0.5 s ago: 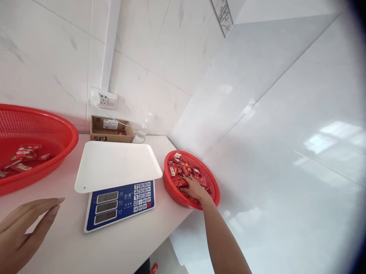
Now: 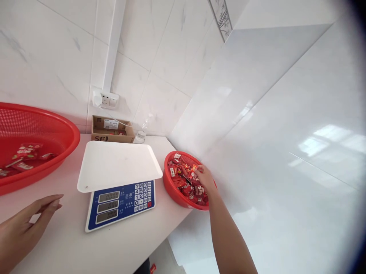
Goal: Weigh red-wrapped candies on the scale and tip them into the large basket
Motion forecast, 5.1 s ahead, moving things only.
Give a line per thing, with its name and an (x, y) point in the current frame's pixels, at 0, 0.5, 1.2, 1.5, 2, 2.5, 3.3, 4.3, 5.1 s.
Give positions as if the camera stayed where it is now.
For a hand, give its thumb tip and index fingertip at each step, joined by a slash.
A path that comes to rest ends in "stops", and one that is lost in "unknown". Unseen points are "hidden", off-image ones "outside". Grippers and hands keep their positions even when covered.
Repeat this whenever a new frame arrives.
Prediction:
maroon candy packet with white print: hidden (159, 164) (102, 166) stops
red candy packet with white circle: hidden (157, 159) (133, 164) stops
red, yellow and white snack packet: hidden hidden hidden hidden hidden (143, 159) (123, 154) stops
small orange candy packet: (195, 168) (163, 151) (143, 148) (179, 152) (180, 172) hidden hidden hidden hidden
right hand: (195, 170)/(195, 168) (163, 152)/(164, 151) (141, 148)/(144, 148) (179, 153)/(179, 152) (181, 173)/(178, 172) (150, 150)/(147, 154) (174, 182)/(170, 169) (170, 176)/(170, 169) (183, 164)/(186, 171)

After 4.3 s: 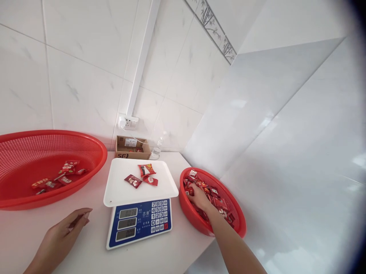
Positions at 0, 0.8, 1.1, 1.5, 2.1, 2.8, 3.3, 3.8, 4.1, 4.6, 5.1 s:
red candy packet with white circle: (151, 180) (151, 180) (151, 180) (151, 180) (151, 180) hidden hidden (156, 186) stops
red and black candy packet: hidden hidden hidden (174, 191) (139, 192) (137, 192) (143, 189) stops
small orange-red candy: hidden hidden hidden (172, 180) (160, 183) stops
right hand: (187, 195)/(186, 187) (200, 182)/(204, 190) (207, 183)/(206, 184) (173, 171)/(171, 175) (158, 172)/(157, 170) (136, 196)/(135, 185) (140, 180)/(138, 172) (155, 179)/(156, 173) (155, 184)/(155, 177) (161, 181)/(162, 171) (198, 207)/(198, 197)

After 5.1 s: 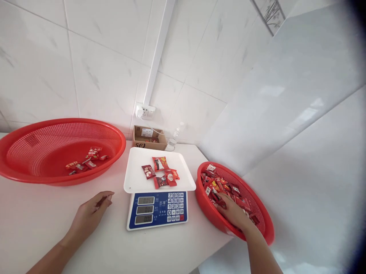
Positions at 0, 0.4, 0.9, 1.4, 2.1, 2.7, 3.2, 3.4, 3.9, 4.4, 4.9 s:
small red candy: hidden hidden (227, 197) (226, 200) (138, 182) (138, 182) (140, 183) (140, 183) (161, 170) (159, 174) (159, 174)
left hand: (111, 199)/(112, 196) (111, 198)/(112, 195) (111, 197)/(112, 195) (110, 198)/(111, 194) (110, 197)/(111, 195) (132, 204)/(135, 192) (141, 185)/(143, 184) (139, 183)/(140, 186) (164, 175)/(167, 173) (98, 218)/(101, 206) (102, 239)/(107, 215)
right hand: (216, 203)/(216, 192) (217, 199)/(221, 188) (227, 197)/(226, 192) (232, 202)/(224, 199) (194, 177)/(190, 172) (203, 196)/(205, 187) stops

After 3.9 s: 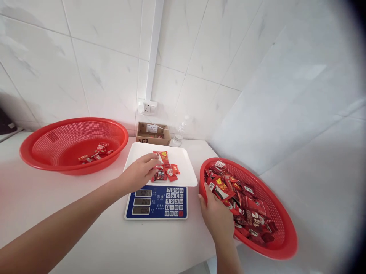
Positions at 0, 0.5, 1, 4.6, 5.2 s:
left hand: (157, 168)/(162, 166) (98, 204)/(103, 194) (104, 223)/(110, 202) (61, 181)/(63, 167) (72, 198)/(80, 190)
right hand: (204, 195)/(206, 185) (203, 194)/(207, 185) (203, 193)/(206, 184) (203, 194)/(206, 185) (148, 175)/(156, 160)

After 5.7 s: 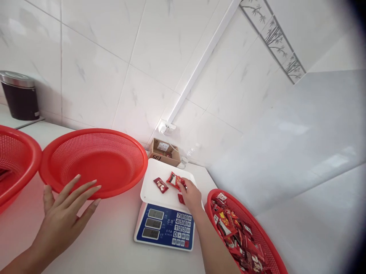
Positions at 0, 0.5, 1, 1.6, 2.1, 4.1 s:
red, yellow and white snack packet: (173, 180) (173, 180) (165, 181) (167, 165) (99, 182) (99, 182)
red and black candy packet: (145, 193) (106, 190) (106, 190) (106, 190) (106, 190) hidden
small red candy: hidden (122, 162) (79, 164) (79, 164) (79, 164) hidden
left hand: (92, 200)/(98, 188) (90, 201)/(93, 198) (91, 200)/(96, 196) (92, 199)/(96, 195) (91, 198)/(94, 193) unknown
right hand: (180, 182)/(179, 179) (135, 162)/(137, 154) (160, 184)/(163, 177) (165, 168)/(162, 164) (161, 186)/(158, 176) (226, 243)/(228, 220)

